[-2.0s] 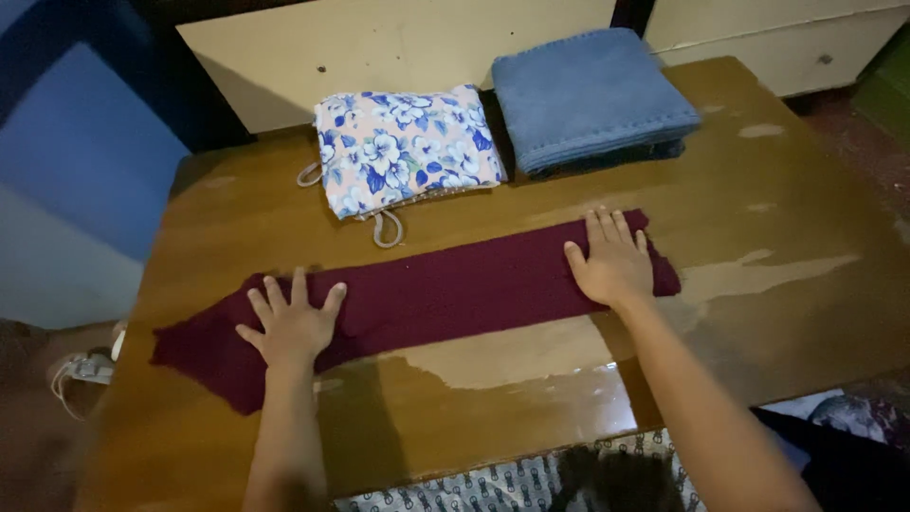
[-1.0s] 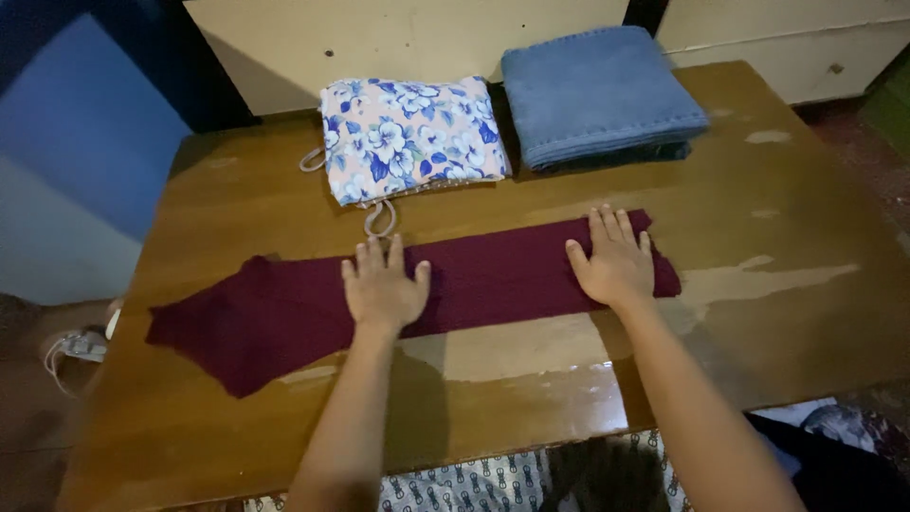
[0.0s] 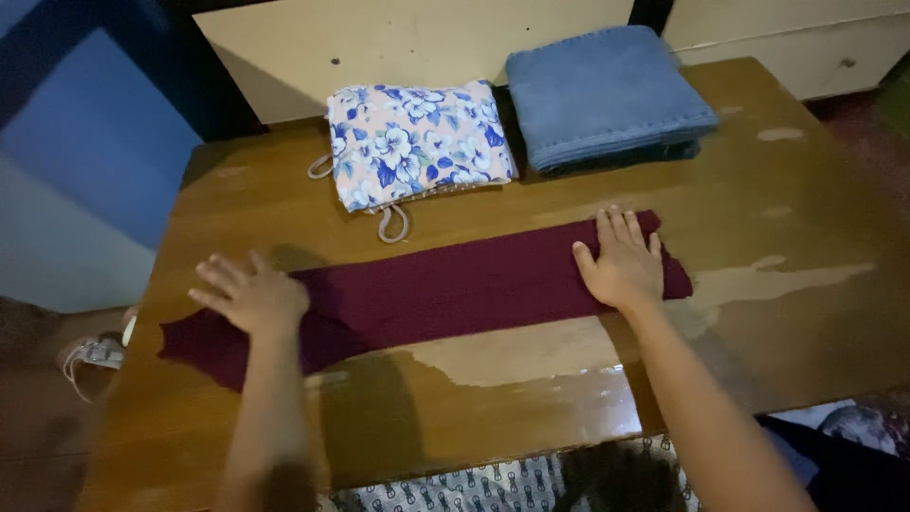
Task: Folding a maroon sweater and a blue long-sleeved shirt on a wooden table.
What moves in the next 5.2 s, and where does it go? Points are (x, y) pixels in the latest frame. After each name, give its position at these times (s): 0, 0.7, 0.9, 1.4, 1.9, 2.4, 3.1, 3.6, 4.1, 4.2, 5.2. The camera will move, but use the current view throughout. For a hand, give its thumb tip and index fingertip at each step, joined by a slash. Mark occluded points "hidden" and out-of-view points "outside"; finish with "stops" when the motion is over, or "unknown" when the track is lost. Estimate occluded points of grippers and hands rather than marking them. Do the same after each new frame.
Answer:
maroon sweater: (429, 293) (429, 293) (427, 296) (425, 295) (424, 295) (423, 294) (445, 287) (457, 284) (447, 288) (448, 290) (427, 296)
left hand: (286, 268)/(255, 247) (412, 268)/(393, 239) (349, 274)/(327, 254) (342, 277)/(317, 259) (343, 276)/(319, 258) (340, 277)/(316, 258) (374, 264)/(348, 245) (391, 260)/(365, 238) (467, 240)/(458, 222) (466, 240)/(457, 223) (447, 224)/(501, 240)
right hand: (578, 244)/(603, 209) (579, 245)/(604, 209) (580, 247)/(605, 208) (508, 260)/(526, 219) (461, 274)/(475, 233) (575, 246)/(600, 210) (654, 240)/(685, 218) (663, 231)/(696, 245) (652, 238)/(682, 233) (653, 238)/(684, 233) (492, 246)/(515, 231)

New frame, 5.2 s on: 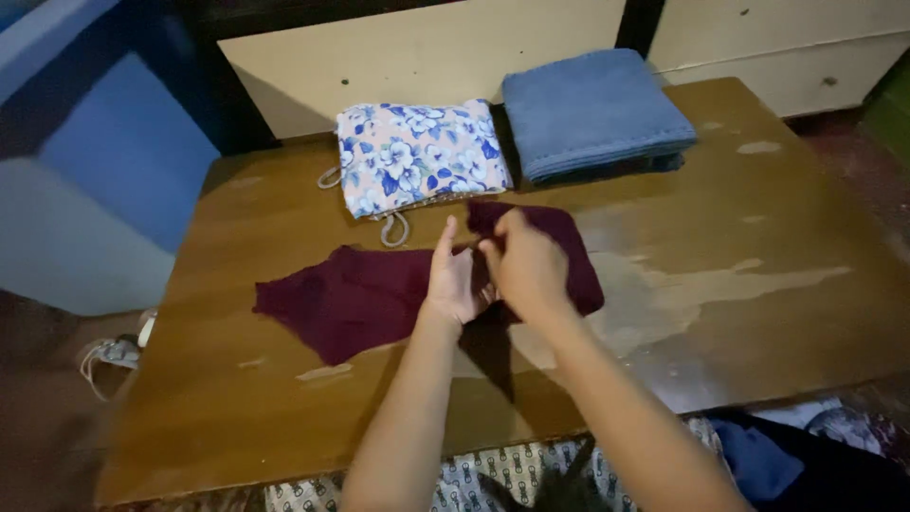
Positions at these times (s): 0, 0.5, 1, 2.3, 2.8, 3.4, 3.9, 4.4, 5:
maroon sweater: (427, 292) (441, 281) (440, 271) (409, 283) (421, 285) stops
left hand: (446, 227)/(495, 241) (492, 260)/(469, 246) (437, 243)/(438, 226) (346, 284)/(348, 266) (392, 269)/(370, 226) (424, 268)/(385, 244) (390, 275)/(345, 257) (387, 276)/(348, 258) (389, 278)/(341, 262)
right hand: (487, 245)/(507, 232) (465, 319)/(451, 284) (434, 328)/(448, 290) (469, 271)/(474, 230) (463, 270)/(470, 229) (442, 275)/(478, 230) (502, 254)/(539, 228) (413, 289)/(411, 248) (450, 260)/(488, 224)

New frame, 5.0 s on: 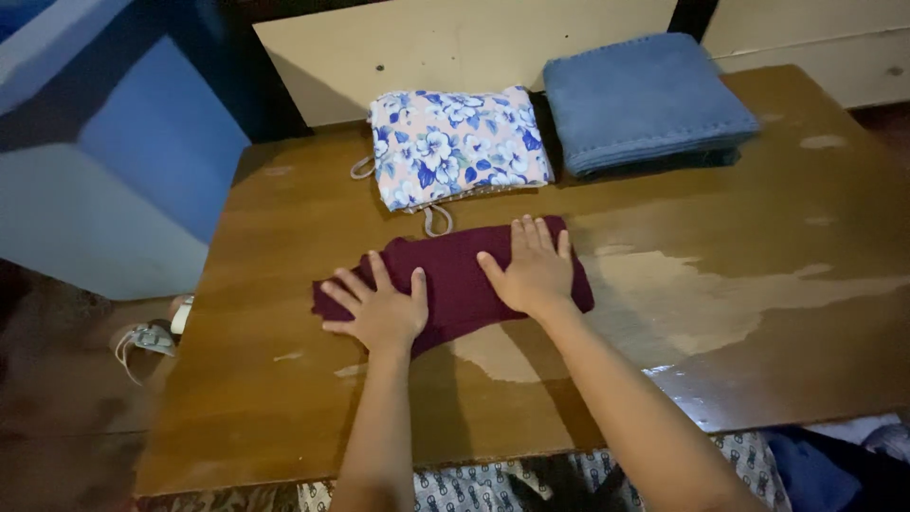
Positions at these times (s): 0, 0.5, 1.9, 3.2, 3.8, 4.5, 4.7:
maroon sweater: (455, 284) (457, 275) (464, 217) (449, 140) (450, 146) stops
left hand: (418, 273)/(369, 254) (418, 276)/(341, 280) (367, 196)/(371, 204) (432, 110)/(419, 84) (444, 116)/(418, 103) (435, 133)/(421, 104) (439, 127)/(406, 106)
right hand: (483, 256)/(522, 218) (523, 254)/(583, 237) (548, 191)/(537, 184) (451, 115)/(461, 78) (472, 116)/(498, 90) (430, 127)/(435, 97) (438, 121)/(464, 94)

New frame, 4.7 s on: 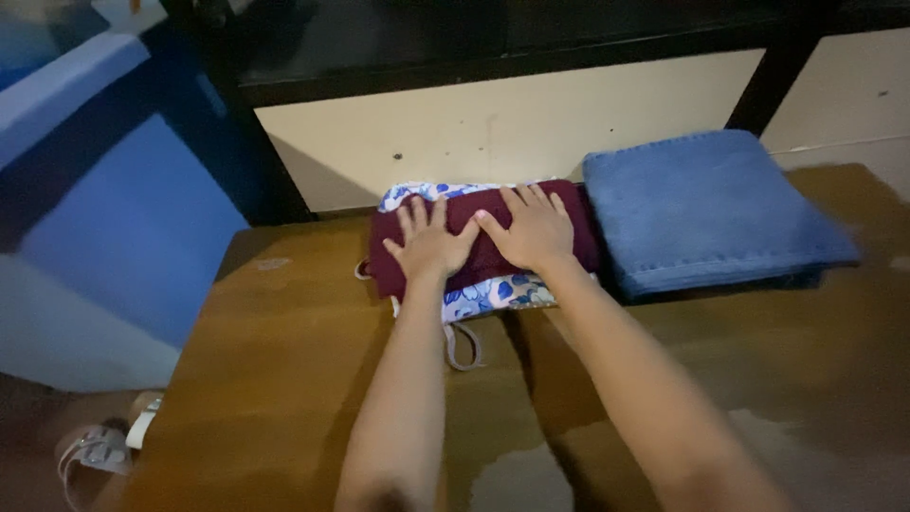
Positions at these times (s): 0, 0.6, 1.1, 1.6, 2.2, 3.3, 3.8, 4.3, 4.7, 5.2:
maroon sweater: (483, 238) (482, 241) (500, 228) stops
left hand: (477, 221)/(440, 194) (412, 260)/(375, 250) (454, 326)/(416, 284) (546, 388)/(508, 332) (592, 447)/(563, 396) outside outside outside outside outside
right hand: (479, 217)/(506, 185) (530, 238)/(555, 197) (561, 311)/(591, 257) (562, 370)/(588, 312) (603, 433)/(605, 382) outside outside outside outside outside

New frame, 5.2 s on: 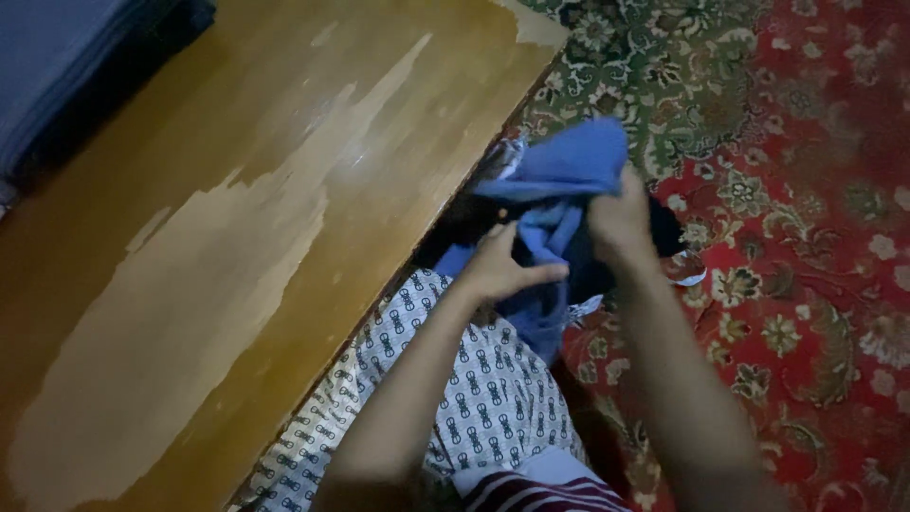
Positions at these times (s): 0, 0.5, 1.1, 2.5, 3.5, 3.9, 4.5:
blue long-sleeved shirt: (552, 220) (549, 193) (456, 126) (112, 324) outside (85, 372) (3, 399)
left hand: (558, 269)/(532, 226) (556, 200)/(555, 176) (426, 106)/(413, 73) outside outside outside outside
right hand: (591, 184)/(580, 162) (556, 202)/(560, 145) (504, 207)/(511, 175) outside outside (171, 254)/(158, 218) (118, 188)/(138, 189)

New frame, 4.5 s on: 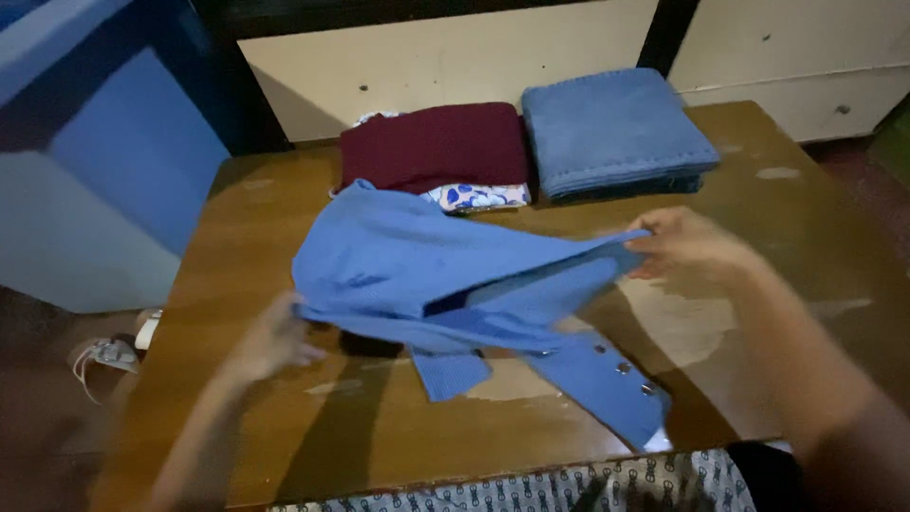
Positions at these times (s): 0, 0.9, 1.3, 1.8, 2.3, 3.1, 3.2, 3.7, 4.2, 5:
blue long-sleeved shirt: (455, 277) (341, 6) (468, 277) (479, 289) (479, 291) (471, 305) (473, 302) stops
left hand: (302, 332)/(313, 308) outside (290, 315)/(302, 297) (354, 416)/(341, 346) (338, 336)/(342, 324) (321, 335)/(312, 332) (327, 291)/(300, 292) (329, 271)/(312, 262) (419, 274)/(406, 242) (420, 295)/(393, 259)
right hand: (626, 241)/(626, 247) outside (648, 314)/(642, 298) (657, 351)/(659, 338) (583, 327)/(582, 292) (542, 321)/(541, 276) (538, 310)/(539, 267) (528, 273)/(535, 232) (537, 246)/(557, 210) (579, 282)/(604, 241)

